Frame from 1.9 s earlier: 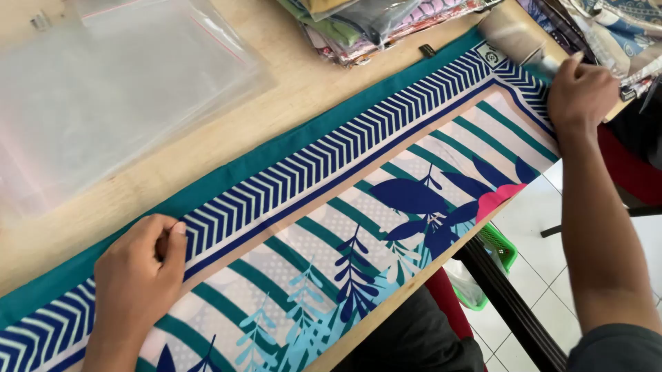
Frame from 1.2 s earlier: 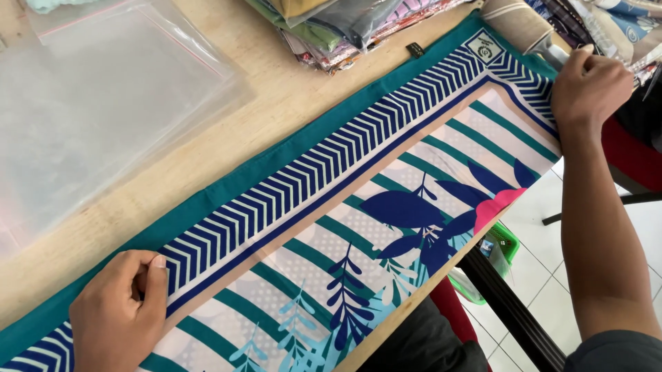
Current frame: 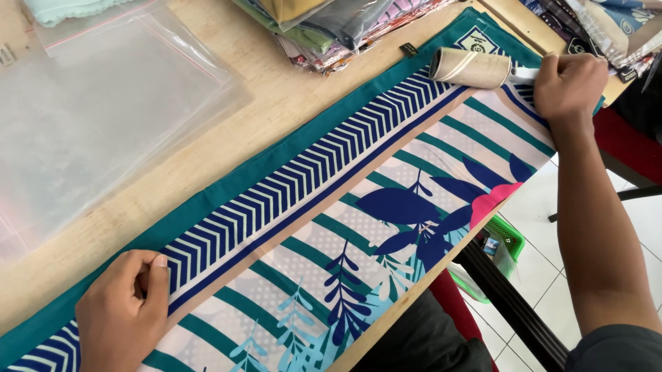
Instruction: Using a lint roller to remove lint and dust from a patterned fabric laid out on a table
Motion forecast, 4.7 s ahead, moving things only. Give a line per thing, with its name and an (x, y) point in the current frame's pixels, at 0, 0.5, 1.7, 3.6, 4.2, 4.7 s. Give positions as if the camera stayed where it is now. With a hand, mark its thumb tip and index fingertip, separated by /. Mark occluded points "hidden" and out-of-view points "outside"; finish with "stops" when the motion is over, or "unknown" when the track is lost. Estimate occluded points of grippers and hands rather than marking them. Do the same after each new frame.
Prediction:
lint roller with white handle: (477, 69) (494, 31) (498, 9) (495, 156) (562, 93) (594, 93)
right hand: (554, 59)/(562, 91) (571, 45)/(561, 80) (533, 49)/(536, 33) (594, 155)/(593, 161) (619, 153)/(616, 160) (644, 158)/(650, 166)

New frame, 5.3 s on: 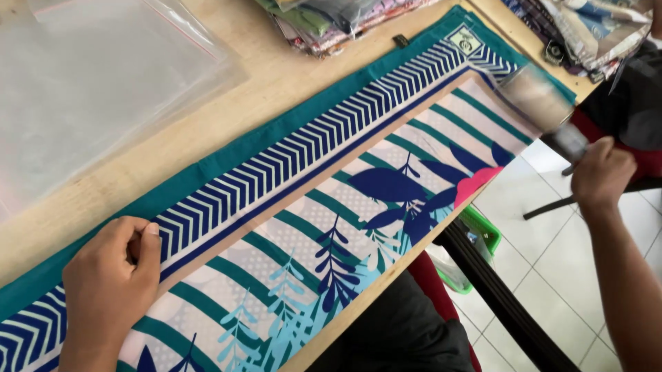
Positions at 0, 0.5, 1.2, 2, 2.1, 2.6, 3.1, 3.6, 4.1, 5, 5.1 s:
lint roller with white handle: (540, 101) (504, 132) (571, 90) (408, 124) (373, 150) (364, 186) (366, 199) (396, 230) (392, 188) (401, 212) (412, 229)
left hand: (149, 226)/(152, 245) (147, 231)/(150, 247) (140, 237)/(142, 252) (141, 238)/(137, 258) (142, 235)/(137, 262) (163, 223)/(170, 245) (323, 150)/(323, 151) (323, 148)/(322, 143) (321, 148)/(321, 144) (329, 155)/(314, 180) (325, 152)/(306, 174)
right hand: (608, 145)/(593, 169) (568, 174)/(574, 164) (600, 155)/(618, 155) (469, 92)/(457, 120) (426, 106)/(425, 144) (416, 130)/(420, 157) (394, 146)/(393, 143) (406, 172)/(424, 187) (420, 141)/(434, 166) (413, 154)/(423, 174) (414, 154)/(423, 183)

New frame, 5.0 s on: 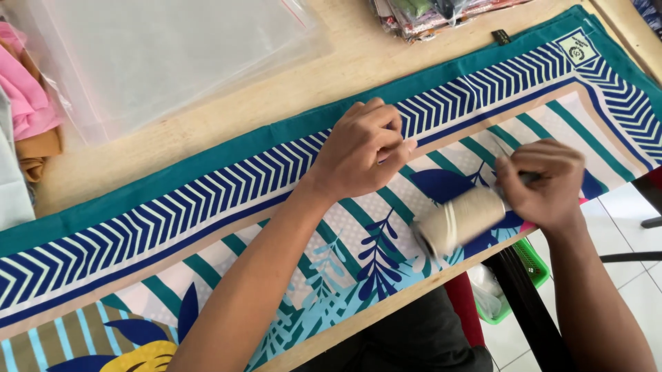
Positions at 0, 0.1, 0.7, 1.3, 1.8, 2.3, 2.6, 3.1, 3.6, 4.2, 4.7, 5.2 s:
lint roller with white handle: (465, 219) (474, 239) (472, 240) (467, 234) (456, 191) (472, 224) (472, 227) (457, 188) (471, 225) (458, 191) (472, 220) (459, 195)
right hand: (496, 161)/(500, 185) (498, 162)/(498, 195) (503, 167)/(499, 197) (494, 164)/(493, 192) (500, 146)/(510, 178) (504, 153)/(493, 179) (501, 154)/(495, 180) (505, 142)/(496, 162) (499, 154)/(493, 183) (499, 146)/(496, 168) (505, 152)/(496, 182) (504, 145)/(500, 165)

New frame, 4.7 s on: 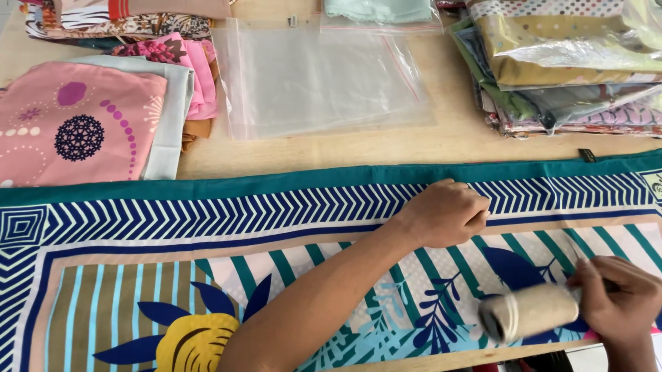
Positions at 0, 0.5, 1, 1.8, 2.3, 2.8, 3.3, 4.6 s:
lint roller with white handle: (534, 311) (524, 284) (533, 318) (527, 283) (527, 317) (519, 284) (528, 288) (529, 290)
right hand: (583, 256)/(567, 282) (582, 250)/(572, 268) (580, 259)/(569, 281) (589, 252)/(574, 273) (569, 260)/(564, 286) (573, 252)/(574, 276) (597, 255)/(578, 271) (590, 256)/(573, 272)

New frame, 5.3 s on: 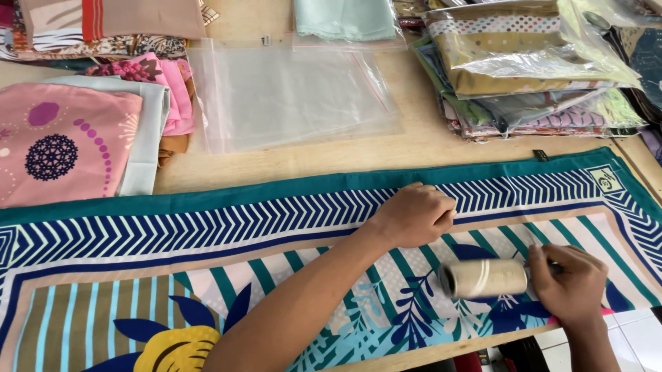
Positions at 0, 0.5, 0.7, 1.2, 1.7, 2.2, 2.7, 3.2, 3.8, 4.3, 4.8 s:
lint roller with white handle: (489, 278) (495, 285) (494, 312) (490, 281) (492, 287) (486, 287) (482, 271) (373, 156) (383, 201) (379, 164) (393, 208)
left hand: (450, 212)/(431, 225) (449, 211)/(430, 224) (450, 212)/(432, 225) (452, 211)/(432, 224) (452, 210)/(432, 223) (466, 166)/(452, 189) (430, 334)/(402, 338) (429, 334)/(405, 333) (440, 322)/(408, 328) (438, 331)/(411, 331) (436, 331)/(412, 330)
right hand: (530, 248)/(532, 269) (541, 249)/(533, 267) (528, 257)/(524, 282) (534, 244)/(540, 275) (531, 247)/(528, 263) (529, 248)/(526, 265) (535, 239)/(537, 266) (409, 145)/(421, 164) (411, 161)/(427, 179) (421, 139)/(435, 167) (417, 165)/(430, 180)

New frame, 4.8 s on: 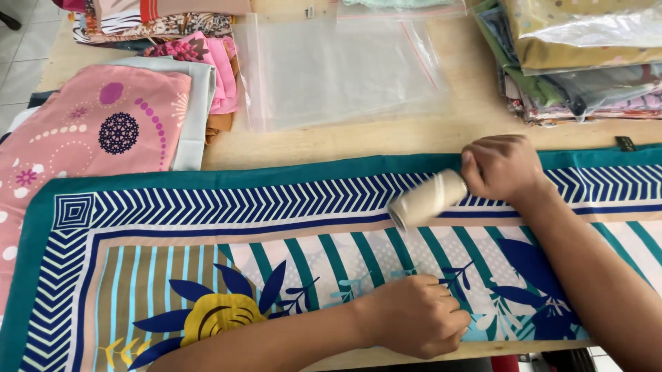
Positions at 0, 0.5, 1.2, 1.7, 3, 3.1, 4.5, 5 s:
lint roller with white handle: (432, 197) (430, 151) (437, 196) (425, 143) (435, 166) (438, 194) (422, 149) (441, 212)
right hand: (464, 152)/(478, 169) (479, 126)/(495, 154) (473, 154)/(480, 169) (475, 122)/(485, 150) (484, 132)/(495, 163) (477, 146)/(484, 166) (470, 129)/(482, 157) (472, 156)/(482, 173)

